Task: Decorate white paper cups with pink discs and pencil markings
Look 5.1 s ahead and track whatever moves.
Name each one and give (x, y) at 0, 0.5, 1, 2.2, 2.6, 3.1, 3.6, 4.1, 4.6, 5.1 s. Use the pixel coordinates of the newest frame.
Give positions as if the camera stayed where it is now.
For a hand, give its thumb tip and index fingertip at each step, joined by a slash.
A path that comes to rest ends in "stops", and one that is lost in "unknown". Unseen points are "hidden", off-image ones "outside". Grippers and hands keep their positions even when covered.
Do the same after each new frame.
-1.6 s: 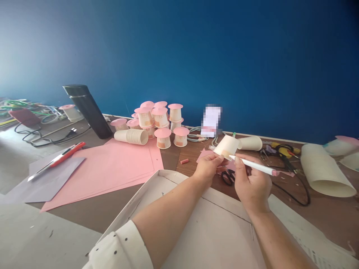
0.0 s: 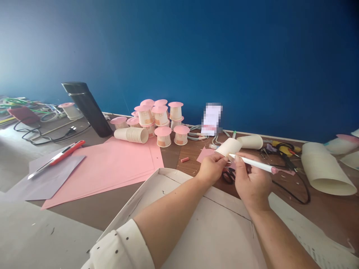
white marker with pink end: (253, 163) (261, 163) (257, 162) (259, 164) (257, 163) (255, 163) stops
left hand: (230, 156)/(232, 160) (224, 154)/(229, 154) (222, 153)/(228, 153) (227, 153)/(230, 156) stops

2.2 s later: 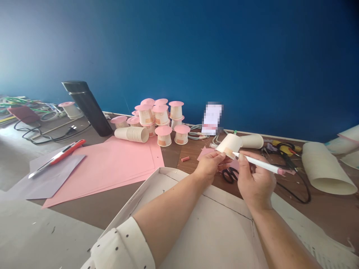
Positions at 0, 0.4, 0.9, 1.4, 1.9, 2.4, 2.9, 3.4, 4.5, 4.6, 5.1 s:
white marker with pink end: (259, 163) (258, 162) (256, 163) (254, 162) (256, 163) (256, 163) (254, 162) (254, 162) (255, 162) (254, 162) (252, 162)

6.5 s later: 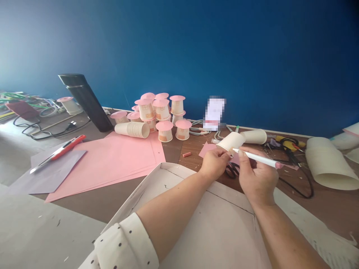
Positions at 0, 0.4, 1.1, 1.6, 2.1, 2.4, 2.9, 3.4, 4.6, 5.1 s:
left hand: (230, 152)/(231, 157) (230, 152)/(231, 158) (223, 147)/(228, 148) (224, 147)/(228, 147) (224, 147)/(227, 148) (227, 148)/(230, 151) (229, 149)/(231, 152) (227, 149)/(230, 153) (224, 147)/(229, 147) (224, 147)/(229, 148)

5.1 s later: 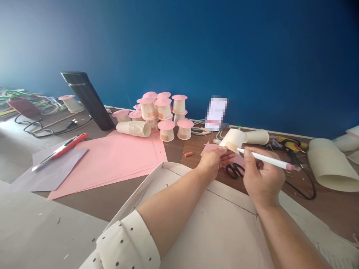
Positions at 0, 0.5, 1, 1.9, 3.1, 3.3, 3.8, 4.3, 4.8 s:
white paper cup with orange marking: (233, 140) (233, 140) (230, 138) (250, 149) (232, 142) (231, 140) (233, 141) stops
white marker with pink end: (265, 158) (262, 158) (275, 159) (275, 160) (284, 163) (270, 161) (268, 162) (265, 161) (264, 160)
left hand: (226, 147)/(232, 148) (227, 147)/(231, 149) (223, 146)/(228, 146) (245, 151)/(245, 157) (237, 149)/(234, 149) (236, 148)/(234, 149) (237, 149)/(236, 151) stops
right hand: (247, 151)/(245, 149) (246, 152)/(243, 149) (258, 149)/(257, 143) (258, 145)/(260, 146) (273, 147)/(277, 142) (257, 151)/(256, 142) (251, 152)/(247, 149) (248, 152)/(245, 152) (247, 152)/(244, 152)

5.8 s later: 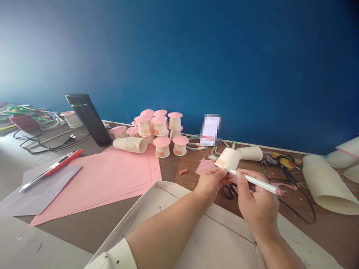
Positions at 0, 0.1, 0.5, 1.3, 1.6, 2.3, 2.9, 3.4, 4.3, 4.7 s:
white marker with pink end: (256, 182) (256, 182) (255, 181) (258, 180) (257, 180) (259, 181) (259, 182) (259, 181) (259, 181) (265, 183)
left hand: (230, 167)/(231, 172) (230, 166)/(231, 172) (230, 166)/(230, 173) (228, 167)/(231, 172) (227, 167)/(230, 171) (223, 167)/(227, 170) stops

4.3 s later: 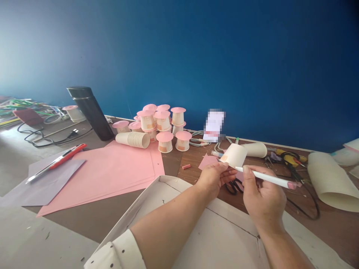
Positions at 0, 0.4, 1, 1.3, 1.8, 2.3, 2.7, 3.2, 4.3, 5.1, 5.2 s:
white marker with pink end: (265, 177) (272, 179) (269, 178) (266, 177) (270, 177) (273, 179) (267, 178) (265, 178) (266, 177) (262, 177) (265, 178)

